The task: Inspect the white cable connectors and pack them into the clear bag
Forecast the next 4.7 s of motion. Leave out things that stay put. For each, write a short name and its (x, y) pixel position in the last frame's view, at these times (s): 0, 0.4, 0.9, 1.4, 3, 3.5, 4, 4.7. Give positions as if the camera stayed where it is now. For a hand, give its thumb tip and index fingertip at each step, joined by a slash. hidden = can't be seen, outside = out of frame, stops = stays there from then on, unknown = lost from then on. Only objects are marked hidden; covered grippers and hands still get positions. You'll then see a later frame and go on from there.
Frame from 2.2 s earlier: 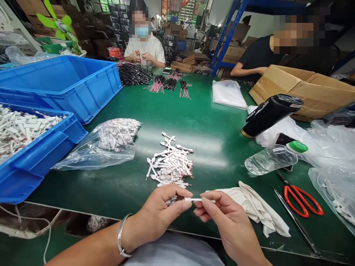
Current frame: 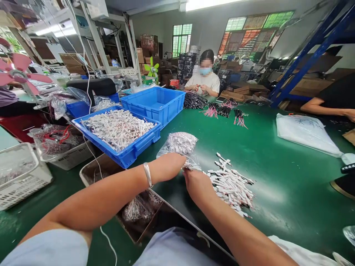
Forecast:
clear plastic bag of white connectors: (179, 147) (179, 147) (179, 147) (182, 156) (182, 144) (188, 141) (192, 135) (195, 137)
bunch of white cable connectors: (191, 175) (189, 170) (191, 179) (188, 201) hidden hidden hidden hidden
left hand: (176, 167)/(182, 170) (182, 174)/(184, 178) (186, 183)/(185, 188) (181, 198)/(184, 199) (183, 156)/(181, 154) (184, 146)/(185, 148) (197, 143)/(196, 143) (208, 177)/(209, 176)
right hand: (187, 172)/(183, 174) (195, 180)/(188, 179) (196, 183)/(194, 186) (200, 171)/(196, 167) (185, 176)/(181, 175) (184, 177)/(183, 178) (222, 163)/(211, 156) (253, 194)/(245, 194)

